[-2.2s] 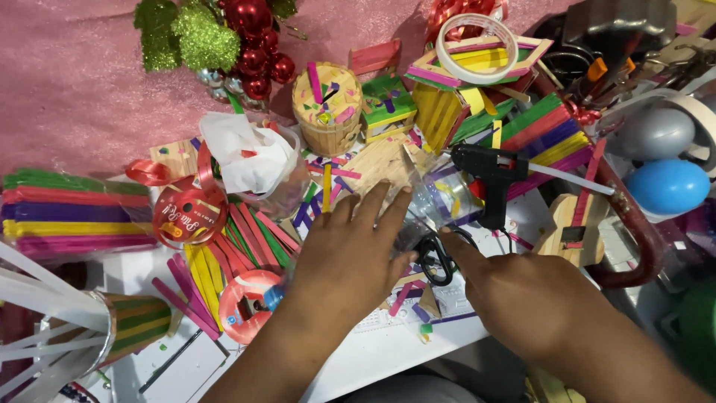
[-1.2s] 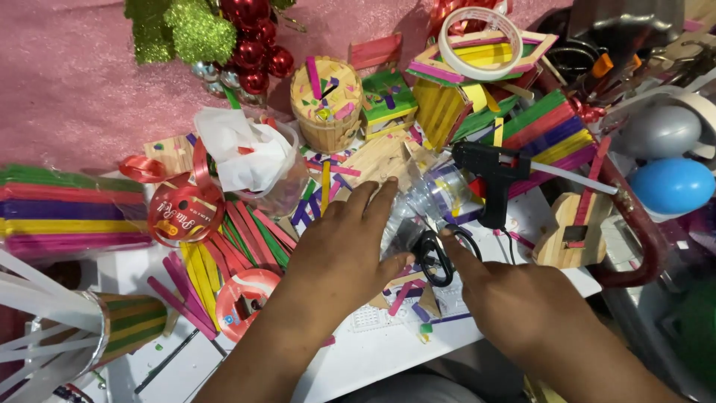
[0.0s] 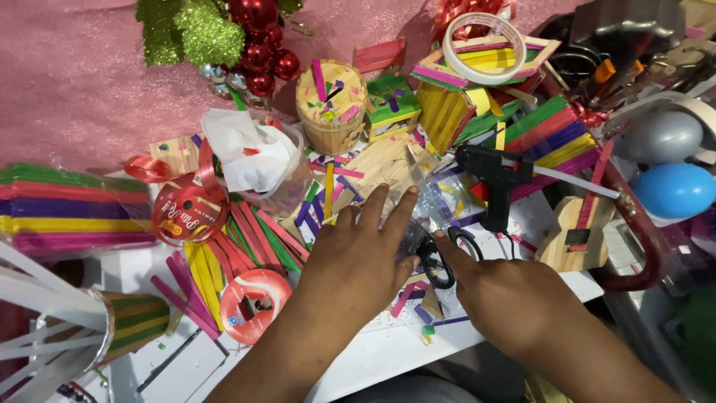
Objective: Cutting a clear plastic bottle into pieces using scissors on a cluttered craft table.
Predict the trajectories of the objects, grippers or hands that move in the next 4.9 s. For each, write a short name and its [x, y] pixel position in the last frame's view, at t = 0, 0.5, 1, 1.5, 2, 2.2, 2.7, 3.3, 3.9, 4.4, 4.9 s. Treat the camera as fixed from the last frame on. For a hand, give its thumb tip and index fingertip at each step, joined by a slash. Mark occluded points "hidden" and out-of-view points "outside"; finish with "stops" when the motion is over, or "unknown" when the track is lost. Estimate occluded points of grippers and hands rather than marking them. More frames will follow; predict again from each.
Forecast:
clear plastic bottle with blue cap: [416, 227] [410, 227] [420, 230] [415, 229] [410, 230] [410, 229] [407, 230] [397, 235] [397, 235] [403, 237] [391, 241]
cream-handled utility knife: hidden [433, 226] [435, 228] [437, 229] [439, 230] [434, 227] [435, 228] [441, 240] [443, 240] [464, 263] [476, 276]
left hand: [416, 260]/[410, 189] [408, 252]/[401, 184] [410, 263]/[417, 197] [405, 257]/[405, 192] [405, 255]/[400, 192] [405, 256]/[402, 189] [402, 255]/[402, 179] [401, 258]/[402, 177] [402, 262]/[409, 184] [405, 265]/[403, 205] [406, 263]/[406, 190]
right hand: [480, 290]/[442, 233] [466, 289]/[439, 235] [480, 294]/[449, 236] [471, 294]/[439, 233] [476, 298]/[447, 240] [465, 290]/[438, 234] [474, 291]/[440, 234] [481, 309]/[453, 249] [483, 299]/[452, 247] [486, 301]/[465, 245] [490, 311]/[469, 246]

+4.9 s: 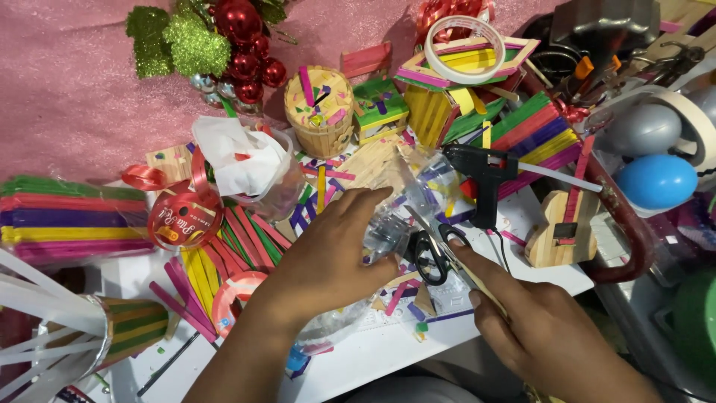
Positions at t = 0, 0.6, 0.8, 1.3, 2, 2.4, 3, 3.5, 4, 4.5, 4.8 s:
clear plastic bottle with blue cap: [380, 241] [373, 254] [379, 251] [381, 253] [356, 303] [357, 290] [368, 287] [383, 294] stops
clear plastic bottle bottom section: hidden hidden hidden hidden [417, 195] [379, 208] [361, 213] [350, 217] [320, 211] [302, 244] [308, 249]
cream-handled utility knife: [464, 272] [456, 273] [455, 272] [460, 275] [440, 254] [429, 238] [445, 240] [442, 237] [479, 203] [472, 195] [479, 202]
left hand: [393, 261]/[392, 191] [402, 269]/[390, 185] [404, 270]/[392, 191] [406, 275]/[396, 180] [397, 221]/[387, 210] [340, 217]/[345, 218] [337, 233]/[351, 211] [339, 223]/[340, 215] [257, 213]/[318, 200] [243, 214]/[339, 207] [252, 214]/[366, 201]
right hand: [479, 306]/[456, 243] [464, 301]/[443, 246] [468, 304]/[448, 248] [470, 301]/[444, 246] [448, 289]/[413, 246] [448, 267]/[419, 230] [453, 261]/[455, 227] [455, 260]/[451, 224] [481, 228]/[484, 207] [484, 212]/[492, 252] [483, 210]/[451, 215]

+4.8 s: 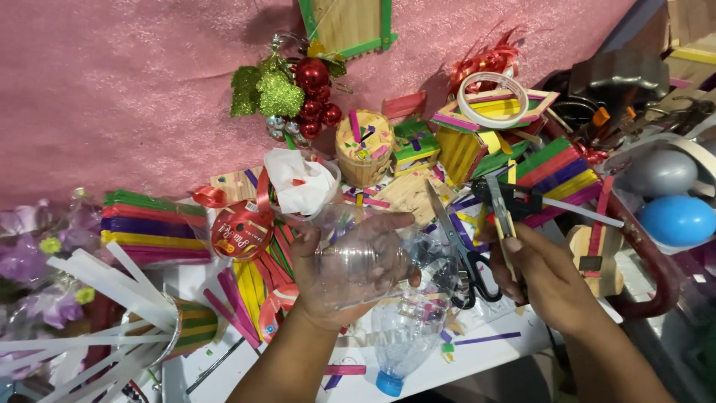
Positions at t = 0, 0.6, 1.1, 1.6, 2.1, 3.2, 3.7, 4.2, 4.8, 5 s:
clear plastic bottle with blue cap: [412, 313] [412, 313] [401, 325] [428, 272] outside outside outside outside stops
clear plastic bottle bottom section: [358, 260] [357, 264] [350, 269] [321, 263] [324, 256] [341, 268] [341, 268] [402, 212] [423, 245] [390, 230]
cream-handled utility knife: [507, 229] [463, 227] [469, 235] stops
left hand: [315, 227]/[408, 221] [314, 223]/[409, 220] [312, 222]/[405, 220] [272, 220]/[363, 216] [276, 214]/[361, 207] [298, 226]/[360, 201] [300, 226]/[360, 205] [392, 264]/[368, 192] [405, 268]/[402, 196] [371, 244]/[383, 197]
right hand: [510, 236]/[480, 241] [480, 250]/[471, 215] [435, 272]/[432, 267] [482, 279]/[481, 277] [710, 154]/[702, 153] outside outside outside [456, 277]/[436, 203] [515, 232]/[481, 221]

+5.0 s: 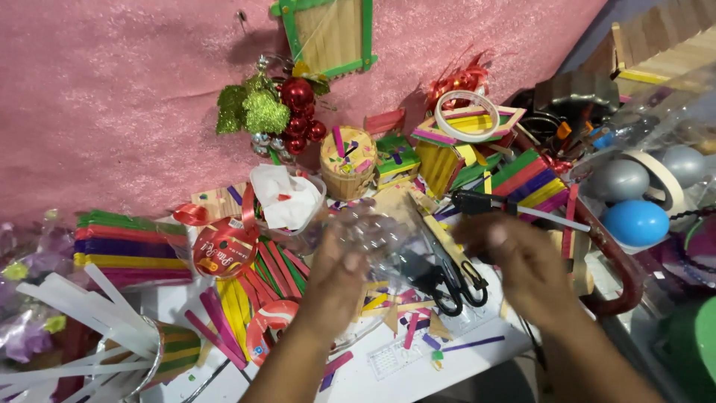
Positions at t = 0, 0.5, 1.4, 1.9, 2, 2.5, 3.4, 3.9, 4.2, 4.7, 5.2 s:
clear plastic bottle bottom section: [375, 241] [360, 246] [359, 258] [345, 257] [358, 264] [382, 276] [395, 288] [390, 288] [386, 289] [383, 270] [387, 276]
black-handled scissors: [444, 260] [440, 252] [476, 260] [459, 281] [449, 278] [451, 280] [461, 279] [463, 277] [464, 277] [465, 274] [462, 270]
left hand: [358, 255]/[367, 209] [319, 259]/[355, 202] [326, 279]/[351, 207] [385, 309]/[311, 220] [404, 310]/[331, 237] [409, 321]/[342, 260] [411, 342]/[360, 266] [407, 335]/[362, 253] [405, 337]/[369, 251] [385, 310]/[368, 230] [412, 321]/[368, 240]
right hand: [492, 237]/[460, 229] [453, 297]/[452, 278] [483, 315]/[455, 270] [465, 324]/[443, 283] [458, 325]/[443, 283] [444, 329]/[454, 277] [457, 324]/[465, 274] [458, 317]/[465, 273] [462, 321]/[472, 270] [466, 318]/[470, 272] [463, 320]/[470, 277]

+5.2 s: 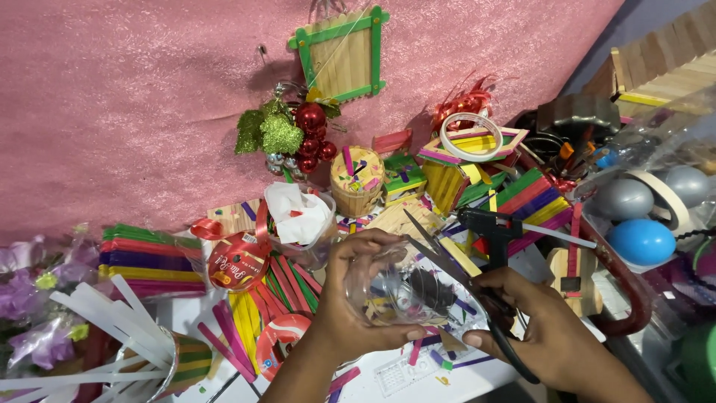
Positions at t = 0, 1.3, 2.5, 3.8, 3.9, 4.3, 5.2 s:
clear plastic bottle bottom section: [394, 287] [398, 275] [406, 262] [383, 251] [383, 252] [369, 260] [388, 281]
black-handled scissors: [468, 283] [502, 240] [471, 223] [463, 270] [461, 293] [465, 287] [456, 300]
left hand: [418, 331]/[376, 252] [366, 255]/[385, 239] [419, 299]/[399, 290] [401, 271]/[404, 266] [399, 271]/[399, 266] [396, 296]/[398, 286] [421, 331]/[426, 324]
right hand: [469, 332]/[476, 290] [472, 290]/[477, 240] [444, 257]/[439, 232] [453, 314]/[450, 272] [448, 329]/[442, 285] [456, 322]/[445, 288] [449, 343]/[450, 302]

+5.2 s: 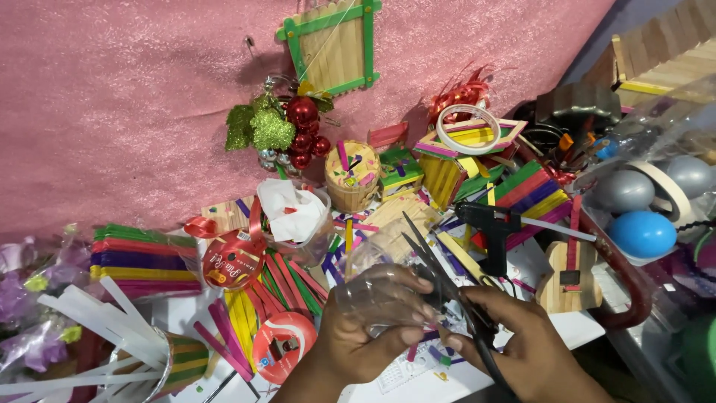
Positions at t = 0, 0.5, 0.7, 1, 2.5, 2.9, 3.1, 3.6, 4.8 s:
clear plastic bottle bottom section: [386, 280] [382, 281] [377, 282] [364, 282] [361, 321] [369, 321] [368, 324] [375, 322] [382, 311]
black-handled scissors: [456, 297] [451, 292] [452, 291] [452, 293] [439, 307] [442, 306] [443, 309] [446, 305] [442, 297]
left hand: [420, 331]/[426, 323] [362, 326]/[384, 328] [358, 325]/[380, 330] [347, 320]/[378, 335] [389, 280]/[391, 273] [403, 288]/[409, 279] [409, 298]/[411, 291] [393, 285]/[403, 279] [390, 270]/[393, 261]

